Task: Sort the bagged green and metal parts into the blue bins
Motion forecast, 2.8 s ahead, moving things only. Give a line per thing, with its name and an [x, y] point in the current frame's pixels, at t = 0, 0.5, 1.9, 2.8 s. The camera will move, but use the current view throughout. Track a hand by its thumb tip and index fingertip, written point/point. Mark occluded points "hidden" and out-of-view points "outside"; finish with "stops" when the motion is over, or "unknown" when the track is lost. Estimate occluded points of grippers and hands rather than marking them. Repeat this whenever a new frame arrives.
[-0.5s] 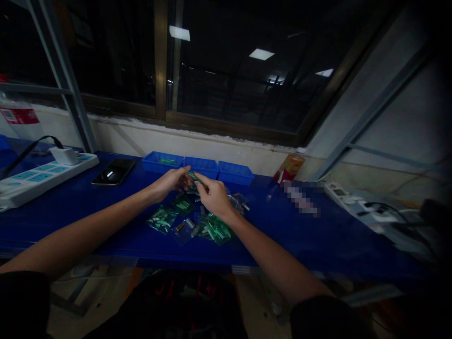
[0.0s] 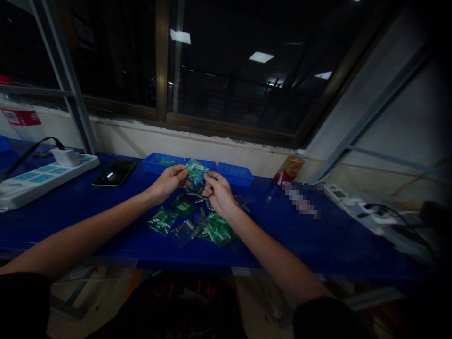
left hand: [192, 171]/[191, 175] [200, 181]/[197, 175] [197, 182]/[191, 176] [200, 190]/[198, 177]

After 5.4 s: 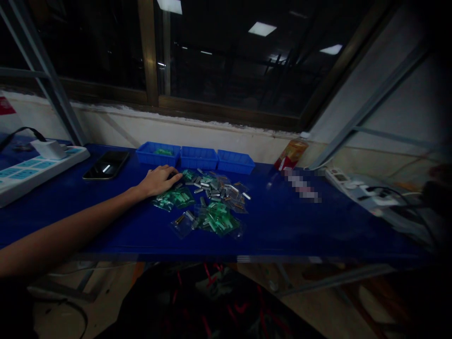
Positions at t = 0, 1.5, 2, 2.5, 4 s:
clear bag of green parts: [185, 177] [184, 176] [184, 176] [180, 158] [179, 168]
left hand: [181, 175]/[178, 176] [176, 173]/[176, 174] [176, 173]/[175, 174] [175, 158]/[173, 160] [176, 156]/[182, 171]

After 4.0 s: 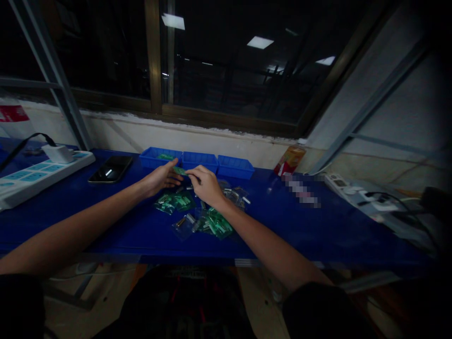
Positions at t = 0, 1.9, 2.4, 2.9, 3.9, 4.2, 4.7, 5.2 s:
clear bag of green parts: [181, 172] [189, 163] [191, 165] [190, 166] [193, 177] [192, 172] [189, 174] [185, 166]
left hand: [179, 160]/[184, 175] [182, 170]/[180, 165] [183, 172]/[182, 167] [182, 171]/[184, 168] [189, 173]/[188, 166] [188, 176]/[192, 169] [185, 163]/[190, 177] [185, 165]/[183, 166]

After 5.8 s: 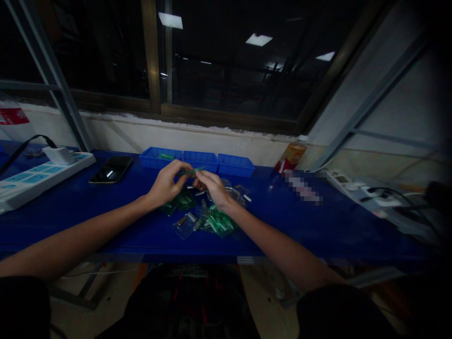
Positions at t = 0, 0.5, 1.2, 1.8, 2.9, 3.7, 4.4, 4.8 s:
clear bag of green parts: [191, 174] [196, 173] [199, 175] [192, 176] [203, 169] [197, 177] [191, 179] [201, 178]
left hand: [187, 174]/[191, 170] [186, 162]/[192, 175] [188, 178]/[196, 174] [185, 161]/[190, 179] [194, 177]/[196, 176] [191, 177]/[195, 173] [190, 168]/[190, 177] [193, 182]/[200, 177]
right hand: [196, 175]/[194, 182] [200, 175]/[193, 172] [205, 166]/[198, 179] [196, 180]/[189, 172] [202, 172]/[200, 181] [202, 168]/[193, 187] [200, 183]/[190, 172] [204, 168]/[196, 182]

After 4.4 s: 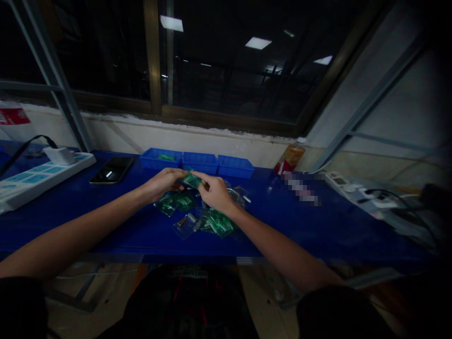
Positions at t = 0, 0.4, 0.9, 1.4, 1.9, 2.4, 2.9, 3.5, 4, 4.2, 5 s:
clear bag of green parts: [191, 180] [201, 178] [193, 177] [198, 171] [199, 174] [188, 177] [193, 173] [193, 174] [185, 169] [193, 171] [181, 165]
left hand: [190, 169]/[190, 178] [193, 183]/[200, 177] [189, 166]/[193, 184] [188, 174]/[194, 172] [191, 171]/[196, 175] [189, 171]/[189, 173] [188, 173]/[191, 169] [191, 169]/[191, 181] [183, 166]/[183, 170] [188, 171]/[190, 170] [179, 162]/[177, 165]
right hand: [200, 184]/[190, 173] [204, 169]/[196, 183] [195, 181]/[189, 175] [201, 169]/[195, 180] [195, 183]/[195, 180] [196, 186]/[189, 170] [199, 170]/[190, 184] [199, 178]/[190, 177] [193, 181]/[189, 176] [206, 165]/[190, 182] [198, 183]/[191, 169]

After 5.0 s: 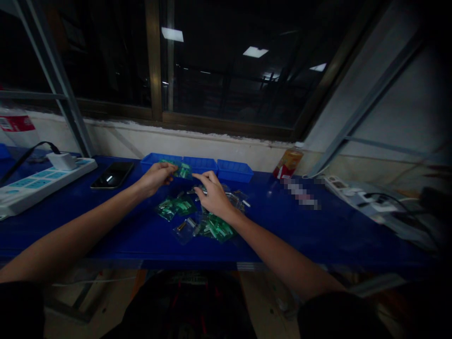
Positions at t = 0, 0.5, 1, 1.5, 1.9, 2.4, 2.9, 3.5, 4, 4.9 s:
clear bag of green parts: [181, 170] [172, 165] [168, 163] stops
clear bag of green parts: [167, 209] [167, 209] [167, 209] [169, 208] [177, 207] [186, 203] [190, 184] [191, 188] [192, 187] [194, 183]
left hand: [179, 167]/[177, 170] [180, 174]/[175, 169] [173, 177]/[169, 179] [175, 201]/[174, 198] [182, 200]/[175, 201] [190, 199]/[189, 201] [187, 178]/[183, 182] [188, 184]/[188, 185] [189, 184]/[189, 185] [187, 177]/[181, 179]
right hand: [198, 187]/[191, 174] [190, 196]/[188, 190] [187, 204]/[185, 198] [187, 206]/[185, 199] [187, 205]/[188, 200] [192, 201]/[190, 196] [191, 190]/[192, 190] [196, 188]/[191, 189] [197, 187]/[192, 189] [199, 183]/[192, 181]

